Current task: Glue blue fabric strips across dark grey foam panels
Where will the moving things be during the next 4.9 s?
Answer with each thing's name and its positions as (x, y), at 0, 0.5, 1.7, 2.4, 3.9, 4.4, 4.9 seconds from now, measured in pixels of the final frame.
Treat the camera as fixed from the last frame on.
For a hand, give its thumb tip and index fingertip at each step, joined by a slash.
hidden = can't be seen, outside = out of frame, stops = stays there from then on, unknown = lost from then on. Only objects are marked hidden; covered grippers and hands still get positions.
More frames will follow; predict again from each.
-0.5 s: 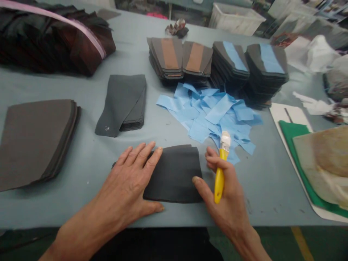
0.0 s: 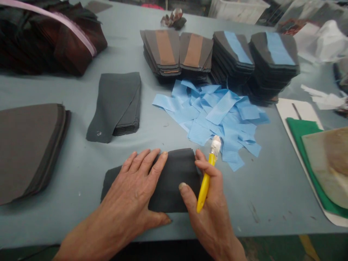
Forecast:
yellow-handled glue brush: (208, 173) (199, 167) (185, 164) (190, 164) hidden hidden (134, 160)
dark grey fabric piece: (158, 181) (156, 184) (166, 177) (173, 179) (174, 173) (169, 179) (169, 179)
left hand: (162, 204)/(167, 155) (162, 204)/(168, 157) (185, 244)/(170, 185) (180, 236)/(163, 188) (174, 198)/(173, 190) (91, 195)/(84, 169) outside
right hand: (185, 179)/(192, 165) (183, 176)/(184, 165) (172, 183)/(173, 168) (171, 183)/(176, 165) unknown

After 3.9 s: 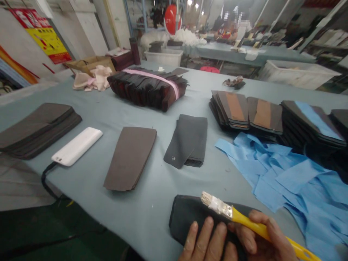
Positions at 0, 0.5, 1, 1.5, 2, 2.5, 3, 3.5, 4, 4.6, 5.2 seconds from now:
yellow-handled glue brush: hidden hidden (220, 197) (171, 180) (157, 181) (158, 171) (155, 154) (163, 140) (167, 128) (169, 130) (172, 125)
dark grey fabric piece: (220, 223) (209, 224) stops
left hand: (226, 259)/(230, 248) (182, 213)/(183, 188) (119, 170)/(125, 158) (126, 168)/(137, 160) (126, 169)/(137, 162) stops

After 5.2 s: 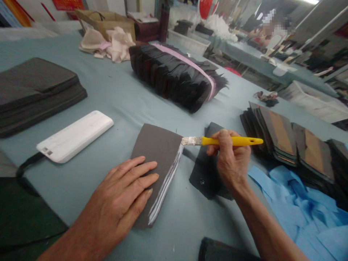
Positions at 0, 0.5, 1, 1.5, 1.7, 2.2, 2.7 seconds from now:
yellow-handled glue brush: (222, 141) (215, 144) (152, 146) (162, 120) (164, 112) (212, 133) (177, 198)
left hand: (147, 191)/(159, 179) (150, 195)/(161, 180) (158, 200)/(161, 177) (158, 200)/(160, 180) (158, 200)/(160, 180) (148, 180)/(160, 175) (163, 121)/(160, 143)
right hand: (219, 126)/(211, 139) (204, 123)/(199, 143) (132, 129)/(146, 151) (149, 108)/(153, 125) (153, 100)/(156, 115) (196, 108)/(198, 125) (152, 192)/(156, 198)

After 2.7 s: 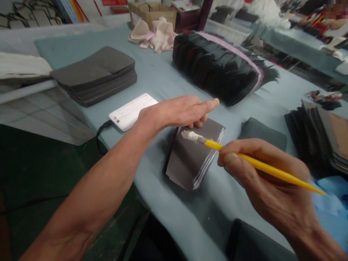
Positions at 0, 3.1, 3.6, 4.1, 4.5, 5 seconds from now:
yellow-handled glue brush: (247, 159) (223, 222) (242, 247) outside outside outside
right hand: (219, 153)/(220, 160) (205, 234)/(195, 236) unknown

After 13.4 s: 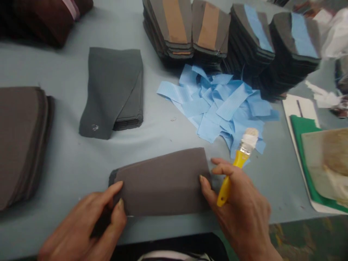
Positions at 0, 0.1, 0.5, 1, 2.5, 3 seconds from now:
yellow-handled glue brush: (237, 166) (231, 167) (207, 168) (208, 168) (202, 164) (201, 162)
brown-grey foam panel: (164, 183) (163, 185) (160, 190) (164, 186) (163, 187) (166, 188)
right hand: (209, 173)/(213, 172) (206, 177)/(205, 177) (203, 182)/(190, 181) (200, 183)/(190, 182) (185, 175)/(182, 168) (183, 176)/(181, 170)

